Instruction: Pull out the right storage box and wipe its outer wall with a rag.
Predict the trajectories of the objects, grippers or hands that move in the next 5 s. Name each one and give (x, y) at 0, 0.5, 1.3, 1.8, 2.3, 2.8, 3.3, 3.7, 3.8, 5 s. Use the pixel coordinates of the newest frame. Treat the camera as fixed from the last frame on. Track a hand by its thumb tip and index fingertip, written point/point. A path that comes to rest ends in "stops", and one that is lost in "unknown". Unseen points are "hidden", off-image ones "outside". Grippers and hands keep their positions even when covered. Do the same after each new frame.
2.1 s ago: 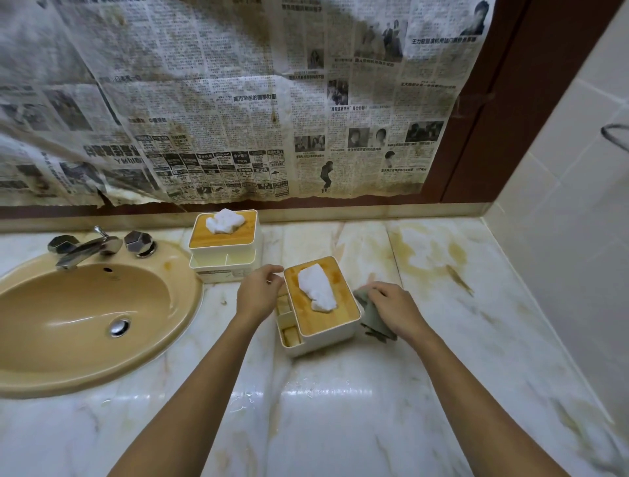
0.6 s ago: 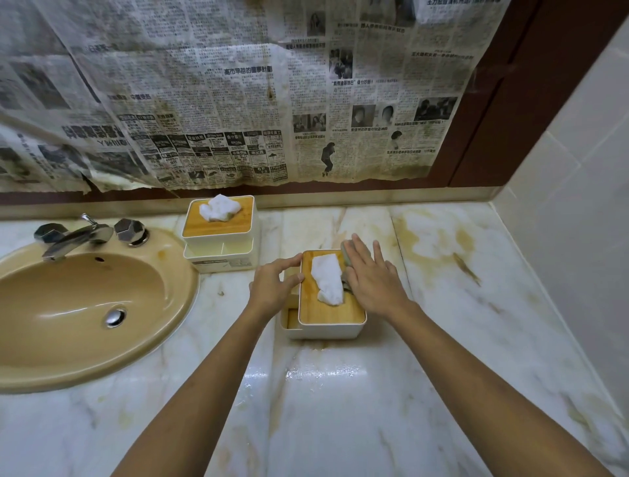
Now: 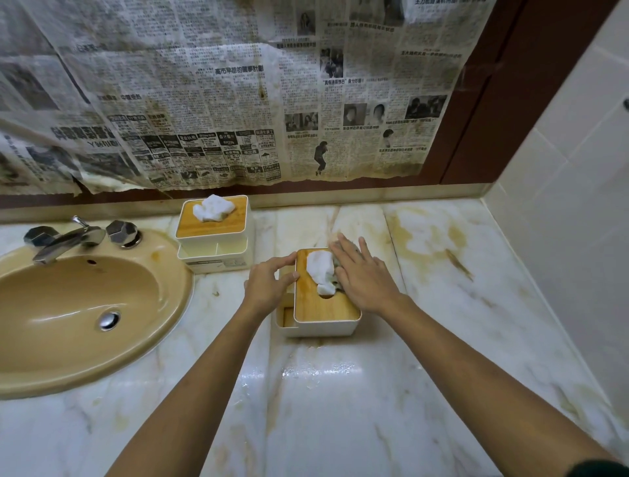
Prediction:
white tissue storage box with wooden lid: (320, 293) (322, 293) (323, 294) (327, 300) (318, 295) (314, 293) (313, 293) (316, 293) (317, 292) (311, 307)
gray-green rag: (339, 272) (364, 292) (357, 264) (376, 286) (356, 278) (341, 275) (344, 290) (346, 302) (348, 303) (362, 308)
left hand: (298, 270)/(296, 252) (298, 270)/(297, 253) (321, 283)/(291, 260) (318, 330)/(297, 249) (283, 282)/(276, 262) (280, 275)/(278, 257) (278, 273)/(277, 259) (279, 272)/(276, 259) (279, 272)/(276, 259) (267, 286)/(263, 269)
right hand: (340, 265)/(335, 242) (375, 285)/(356, 274) (365, 248)/(348, 238) (376, 260)/(365, 267) (364, 262)/(350, 243) (345, 276)/(341, 253) (345, 281)/(340, 258) (348, 297)/(339, 277) (351, 300)/(340, 281) (365, 288)/(356, 300)

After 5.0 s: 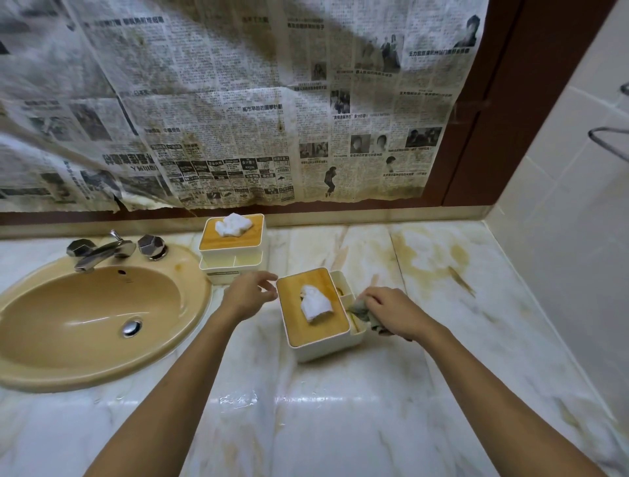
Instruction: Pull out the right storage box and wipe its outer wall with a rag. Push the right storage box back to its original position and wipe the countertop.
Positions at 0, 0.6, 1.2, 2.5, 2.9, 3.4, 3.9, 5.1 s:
white tissue storage box with wooden lid: (318, 314) (322, 312) (323, 312) (330, 311) (326, 310) (330, 300) (329, 292) (325, 296)
gray-green rag: (366, 315) (336, 296) (338, 290) (360, 275) (359, 284) (383, 300) (381, 294) (373, 238)
left hand: (278, 294)/(275, 279) (294, 285)/(292, 269) (293, 283)/(291, 268) (321, 309)/(292, 267) (301, 335)/(294, 272) (288, 287)/(291, 281) (299, 273)/(301, 264) (345, 228)/(351, 229)
right hand: (369, 296)/(360, 307) (340, 296)/(331, 275) (343, 297)/(334, 274) (369, 262)/(356, 252) (353, 263)/(344, 268) (386, 285)/(368, 283) (388, 282)/(373, 275) (409, 226)/(400, 225)

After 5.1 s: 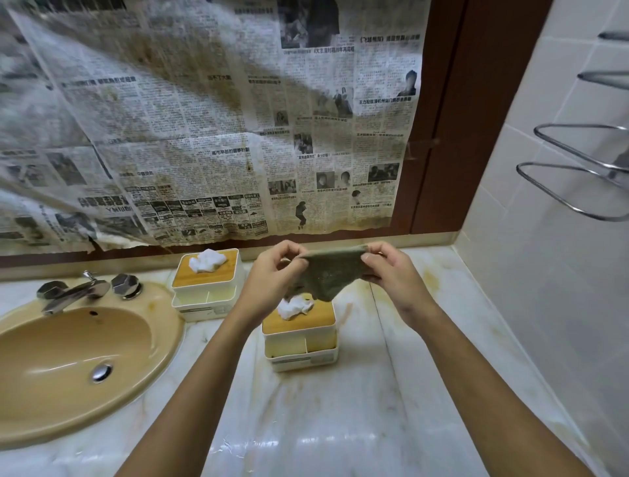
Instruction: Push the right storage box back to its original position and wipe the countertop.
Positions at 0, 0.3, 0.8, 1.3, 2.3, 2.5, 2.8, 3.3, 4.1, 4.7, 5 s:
white tissue storage box with wooden lid: (300, 329) (300, 329) (300, 329) (300, 329) (300, 329) (300, 329) (300, 329) (301, 325) (374, 260) (402, 259) (402, 259)
gray-green rag: (330, 270) (360, 298) (407, 319) (406, 339) (369, 293) (375, 322) (373, 352) (380, 357) stops
left hand: (303, 262)/(308, 263) (325, 280)/(336, 278) (379, 307)/(376, 311) (349, 278)/(350, 273) (330, 264)/(333, 265) (330, 256)/(331, 256) (315, 269)/(321, 268) (266, 305)/(264, 303) (341, 244)/(350, 242) (370, 245)/(378, 242) (368, 247)/(376, 244)
right hand: (364, 257)/(356, 257) (390, 255)/(386, 254) (423, 282)/(416, 285) (391, 323)/(409, 307) (357, 297)/(350, 279) (364, 330)/(354, 307) (365, 368)/(349, 353) (336, 302)/(330, 299) (404, 245)/(396, 242) (434, 245)/(426, 240) (433, 246)/(427, 240)

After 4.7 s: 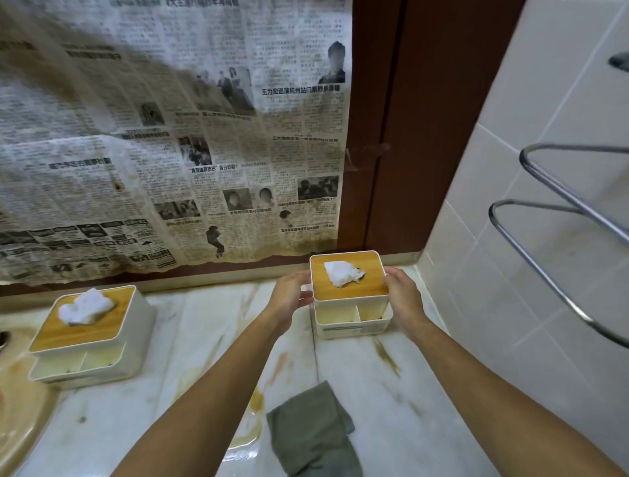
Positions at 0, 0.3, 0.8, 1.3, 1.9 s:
gray-green rag: (313, 433) (313, 433) (313, 433) (305, 428) (223, 383)
left hand: (307, 279)/(319, 274) (306, 280)/(317, 275) (266, 302)/(274, 298) (140, 432)/(157, 414) (126, 447)/(135, 416)
right hand: (388, 278)/(380, 269) (387, 277)/(381, 268) (370, 305)/(366, 294) (293, 446)/(284, 420) (198, 391)/(199, 361)

